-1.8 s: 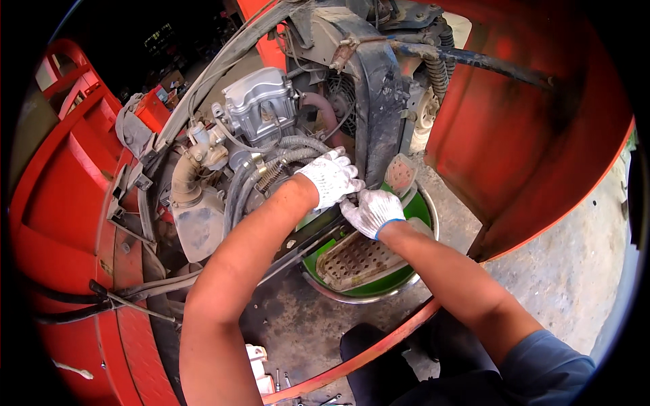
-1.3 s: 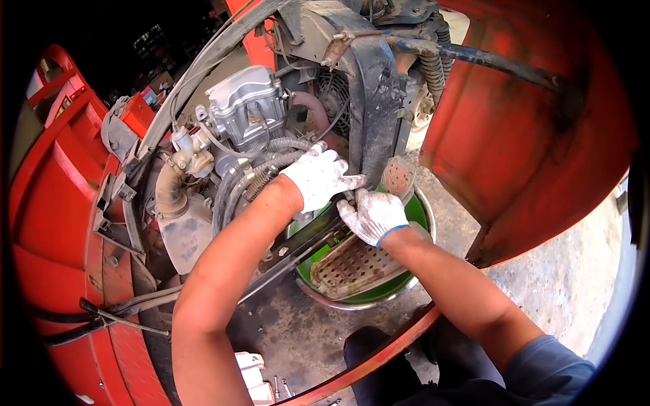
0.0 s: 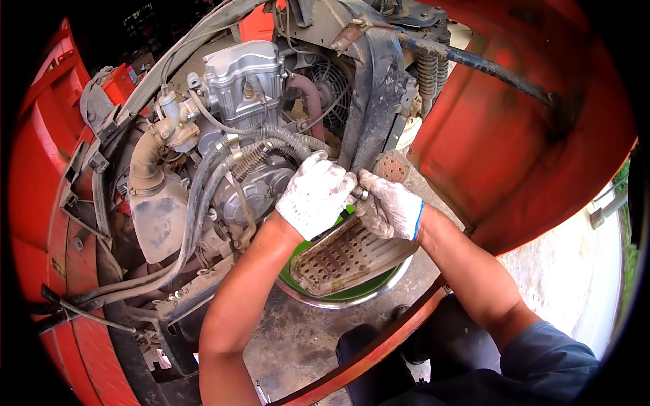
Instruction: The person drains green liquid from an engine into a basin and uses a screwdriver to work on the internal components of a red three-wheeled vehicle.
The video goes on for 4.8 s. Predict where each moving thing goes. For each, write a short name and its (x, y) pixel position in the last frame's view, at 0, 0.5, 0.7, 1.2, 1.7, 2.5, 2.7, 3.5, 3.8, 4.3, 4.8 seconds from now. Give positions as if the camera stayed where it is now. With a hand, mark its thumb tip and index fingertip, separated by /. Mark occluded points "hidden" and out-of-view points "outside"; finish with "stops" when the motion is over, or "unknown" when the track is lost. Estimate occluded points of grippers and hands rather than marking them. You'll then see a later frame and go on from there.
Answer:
left hand: (351, 200)/(351, 185) (346, 189)/(344, 169) (346, 184)/(344, 163) (353, 186)/(359, 167) (350, 186)/(358, 165) (340, 193)/(343, 174) (351, 190)/(350, 169) (353, 193)/(347, 176) (357, 186)/(351, 166) (340, 208)/(343, 187) (336, 205)/(345, 181)
right hand: (364, 171)/(354, 202) (368, 193)/(359, 154) (369, 185)/(365, 156) (367, 187)/(373, 177) (382, 159)/(378, 195) (370, 174)/(350, 193) (361, 185)/(356, 195) (366, 192)/(367, 185) (372, 179)/(378, 182) (361, 182)/(349, 211) (354, 208)/(360, 210)

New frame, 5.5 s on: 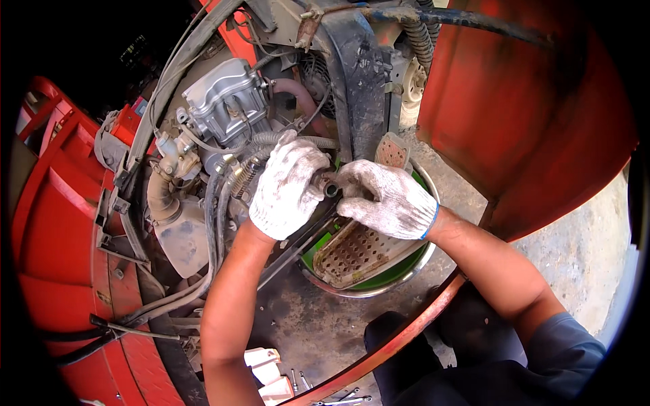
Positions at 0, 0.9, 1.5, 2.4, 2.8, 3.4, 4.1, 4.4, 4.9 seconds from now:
black ribbed coolant hose: (274, 139) (291, 129) (282, 144) (298, 150) (300, 135) (305, 131) (302, 149) stops
left hand: (323, 187)/(326, 163) (324, 172)/(327, 145) (295, 201)/(301, 191) (339, 228)/(338, 217) (341, 169)/(327, 150) (350, 153)/(343, 139) (335, 227)/(333, 213) (322, 324)/(319, 318) (309, 351)/(300, 360)
right hand: (344, 210)/(343, 184) (395, 274)/(390, 252) (415, 285)/(417, 272) (414, 281)/(426, 272) (415, 278)/(424, 267) (413, 274)/(426, 262) (413, 274)/(424, 263) (505, 289)/(495, 279) (472, 282)/(472, 275)

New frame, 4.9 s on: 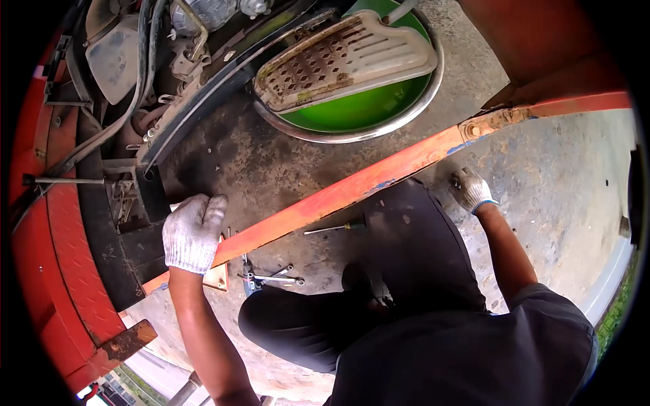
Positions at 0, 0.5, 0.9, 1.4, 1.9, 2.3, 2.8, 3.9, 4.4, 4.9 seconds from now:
left hand: (216, 200)/(206, 213) (212, 218)/(205, 233) (241, 214)/(230, 225) (263, 228)/(257, 249) (251, 219)/(241, 241) (246, 236)/(245, 244) (259, 222)/(254, 234) (266, 224)/(264, 241) (263, 236)/(259, 253) (273, 244)/(268, 258)
right hand: (451, 186)/(453, 178) (453, 200)/(459, 184) (461, 192)/(459, 184) (408, 284)/(407, 228) (351, 258)/(353, 245) (356, 234)/(356, 221) (371, 228)/(373, 219) unknown

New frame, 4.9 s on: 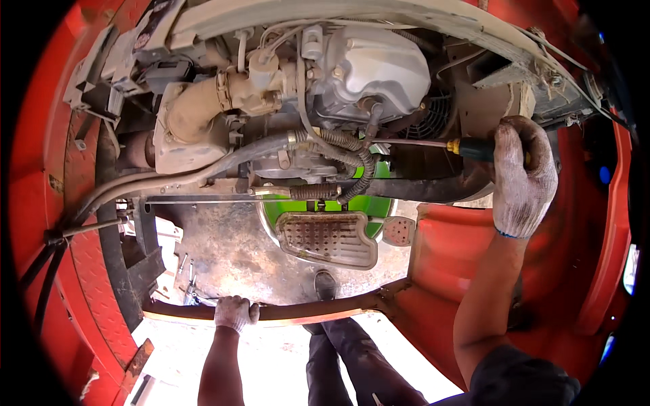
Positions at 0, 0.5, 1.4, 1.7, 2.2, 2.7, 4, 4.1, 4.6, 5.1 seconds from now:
screwdriver with dark green and yellow handle: (454, 146) (438, 109) (450, 77) (440, 85) (434, 94) (419, 117) (402, 138) (408, 135) (389, 156) (411, 174)
left hand: (253, 306)/(243, 309) (254, 304)/(245, 308) (257, 303)/(248, 306) (255, 303)/(247, 307) (255, 303)/(248, 307) (256, 304)/(247, 309) (293, 229)/(292, 224) (346, 158)/(336, 144) (379, 133)/(357, 129) (378, 121)/(362, 127)
right hand: (502, 127)/(505, 120) (469, 102)/(481, 76) (482, 42)/(469, 13) (451, 43)/(470, 33) (446, 68)/(468, 58) (493, 59)/(488, 99) (430, 132)/(438, 125) (433, 132)/(444, 118) (408, 180)/(421, 156) (438, 196)/(446, 182)

